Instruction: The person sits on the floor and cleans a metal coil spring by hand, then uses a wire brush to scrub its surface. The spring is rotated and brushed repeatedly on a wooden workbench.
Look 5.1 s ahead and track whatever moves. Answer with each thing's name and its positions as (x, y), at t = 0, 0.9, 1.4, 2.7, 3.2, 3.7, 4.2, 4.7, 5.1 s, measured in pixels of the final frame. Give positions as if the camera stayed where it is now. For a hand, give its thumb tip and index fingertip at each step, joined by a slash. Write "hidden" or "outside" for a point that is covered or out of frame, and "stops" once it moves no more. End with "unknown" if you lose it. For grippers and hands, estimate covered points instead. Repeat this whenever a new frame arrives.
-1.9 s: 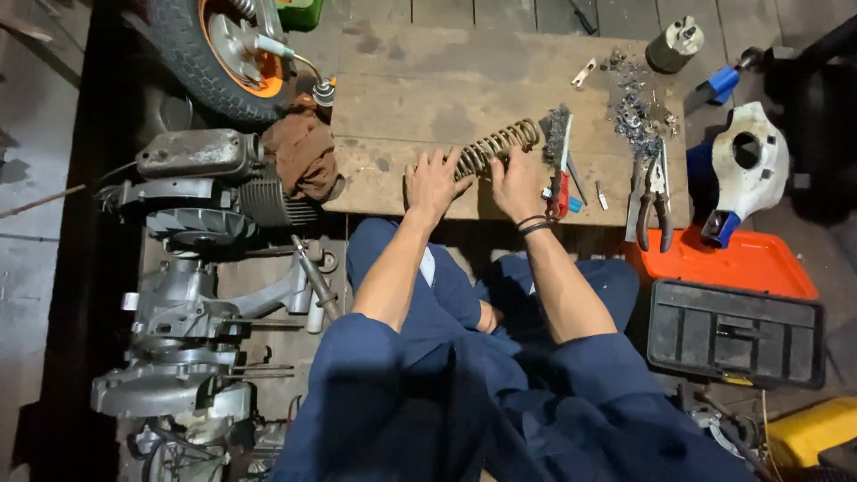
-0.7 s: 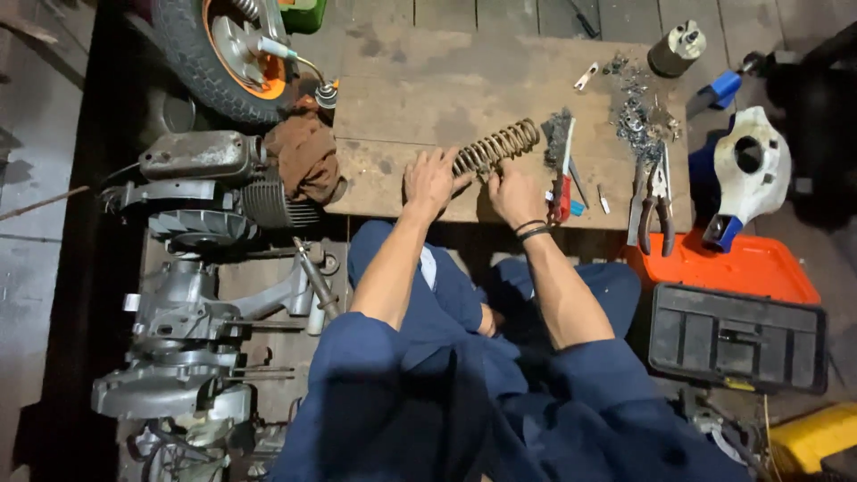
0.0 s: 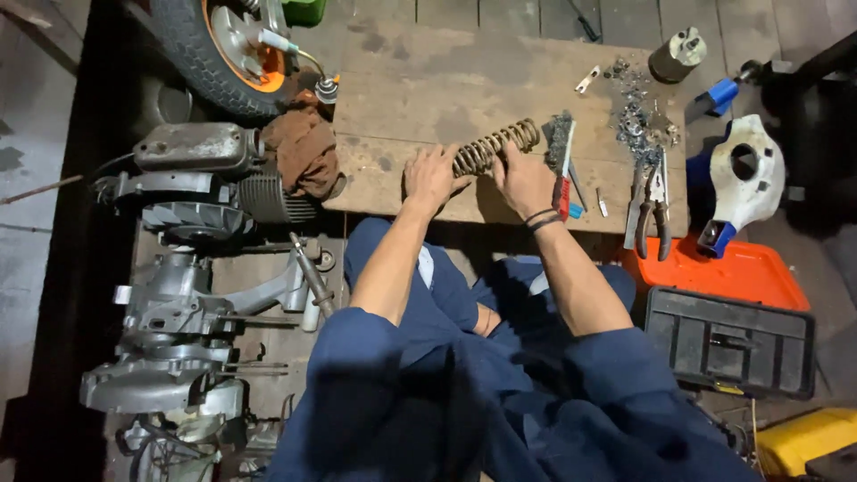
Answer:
metal coil spring: (487, 149) (489, 148) (488, 157) (477, 190) (476, 111) (472, 116) (482, 142) (484, 147) (485, 150)
small dark metal scraping tool: (486, 173) (488, 170) (535, 179) (612, 163) (610, 102) (581, 140) (597, 169) (570, 139) (547, 129)
left hand: (472, 179)/(457, 153) (470, 178)/(457, 153) (473, 181)/(449, 150) (393, 170)/(366, 141) (438, 135)/(421, 95) (436, 129)/(430, 117) (424, 169)/(419, 162) (435, 187)/(417, 165) (440, 186)/(431, 156)
right hand: (494, 161)/(505, 156) (490, 174)/(496, 164) (505, 181)/(501, 178) (627, 169)/(613, 174) (593, 110)/(610, 110) (572, 153)/(582, 147) (590, 181)/(611, 170) (577, 147)/(587, 140) (548, 136)/(561, 128)

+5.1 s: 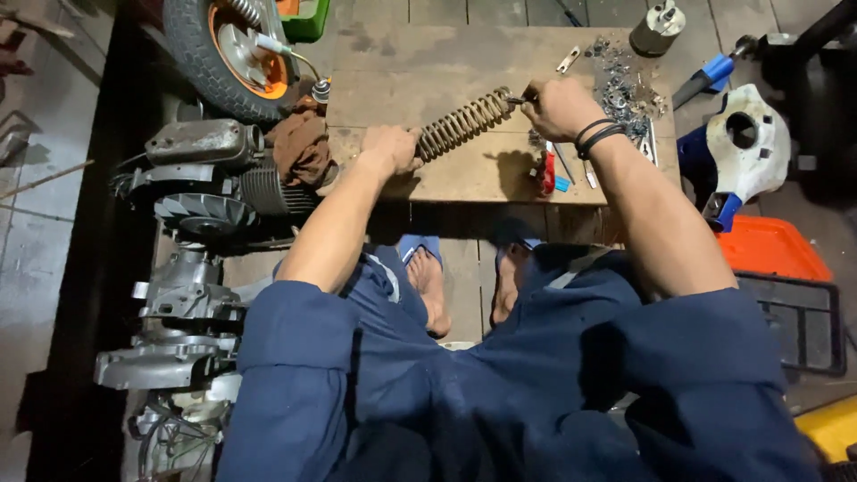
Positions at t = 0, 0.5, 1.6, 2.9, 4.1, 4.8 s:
metal coil spring: (463, 125) (461, 128) (462, 122) (451, 129) (458, 143) (456, 142)
small dark metal scraping tool: (520, 99) (517, 100) (502, 97) (488, 150) (479, 164) (478, 165)
left hand: (423, 163)/(415, 137) (405, 145)/(426, 139) (439, 161)/(423, 140) (468, 168)/(440, 169) (471, 187)/(444, 183) (469, 183)/(445, 184)
right hand: (521, 104)/(535, 98) (519, 99)/(522, 108) (493, 100)/(504, 100) (487, 149)/(489, 145) (481, 165)/(485, 162) (481, 166)/(485, 166)

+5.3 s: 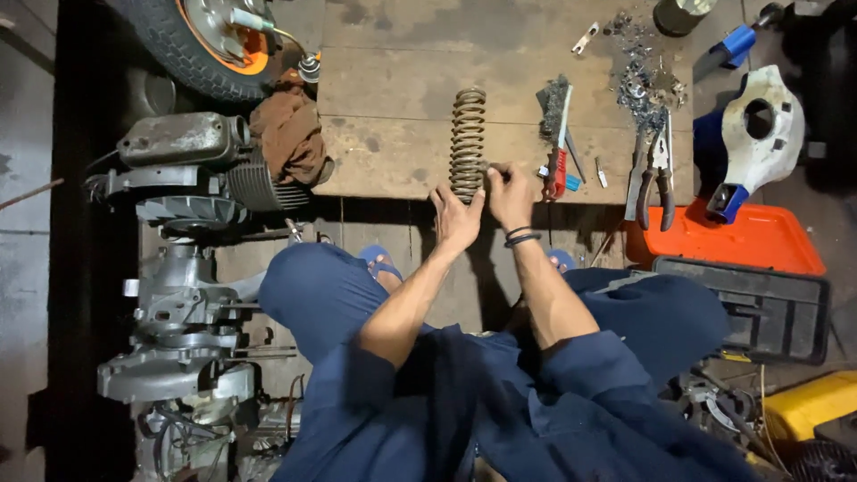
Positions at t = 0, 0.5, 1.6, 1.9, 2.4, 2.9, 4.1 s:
small dark metal scraping tool: (489, 167) (484, 163) (486, 162) (487, 158) (487, 156) (484, 156) (634, 159)
right hand: (491, 168)/(494, 167) (481, 165)/(483, 163) (483, 162)/(485, 159) (484, 160)/(489, 159) (484, 158)/(490, 155) (481, 154)/(489, 147) (641, 141)/(644, 140)

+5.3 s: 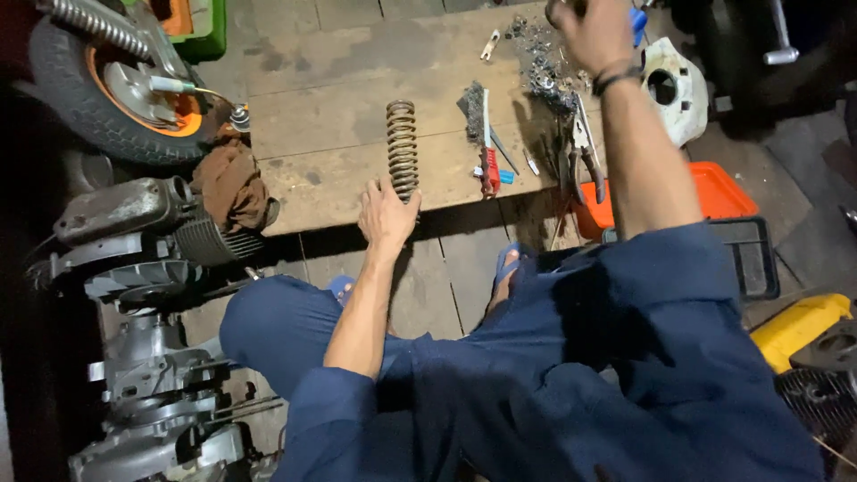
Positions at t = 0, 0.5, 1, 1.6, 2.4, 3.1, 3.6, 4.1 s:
metal coil spring: (403, 151) (399, 151) (398, 146) (405, 146) (407, 139) (406, 135) (406, 134) (400, 130)
red-handled wire brush: (485, 139) (485, 139) (476, 115) (416, 133) (384, 117) (389, 133) (380, 117) (375, 114)
left hand: (417, 192)/(387, 182) (422, 194)/(386, 178) (396, 191)/(372, 166) (378, 181)/(373, 139) (387, 171)/(372, 144) stops
right hand: (566, 12)/(570, 24) (486, 55)/(493, 67) (472, 139)/(492, 131) (429, 169)/(426, 136) (398, 158)/(390, 123) (405, 173)/(398, 144) (397, 157)/(388, 123) (396, 150)/(383, 120)

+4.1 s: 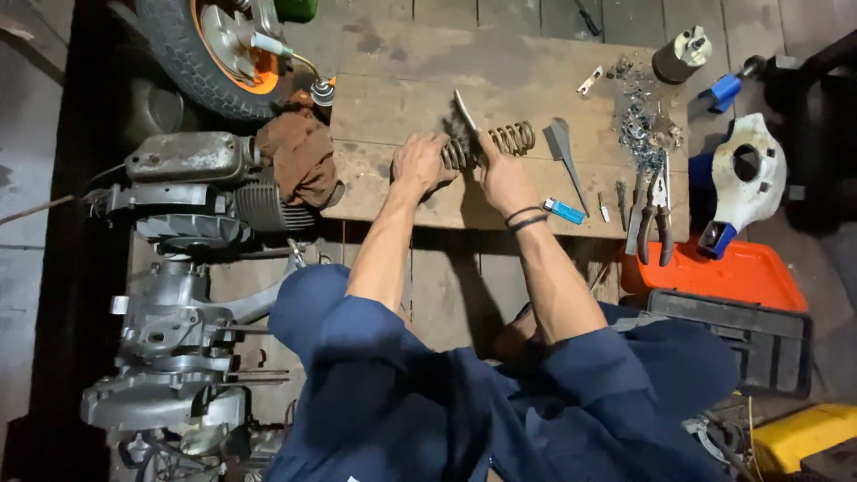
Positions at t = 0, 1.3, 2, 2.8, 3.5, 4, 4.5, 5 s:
red-handled wire brush: (473, 129) (471, 112) (483, 153) (482, 161) (472, 101) (468, 109) (461, 122) (463, 123)
right hand: (481, 168)/(477, 135) (473, 162)/(470, 117) (494, 199)/(490, 151) (487, 201)/(483, 160) (474, 161)/(471, 112) (472, 161)/(470, 116) (472, 165)/(470, 119) (472, 171)/(473, 126)

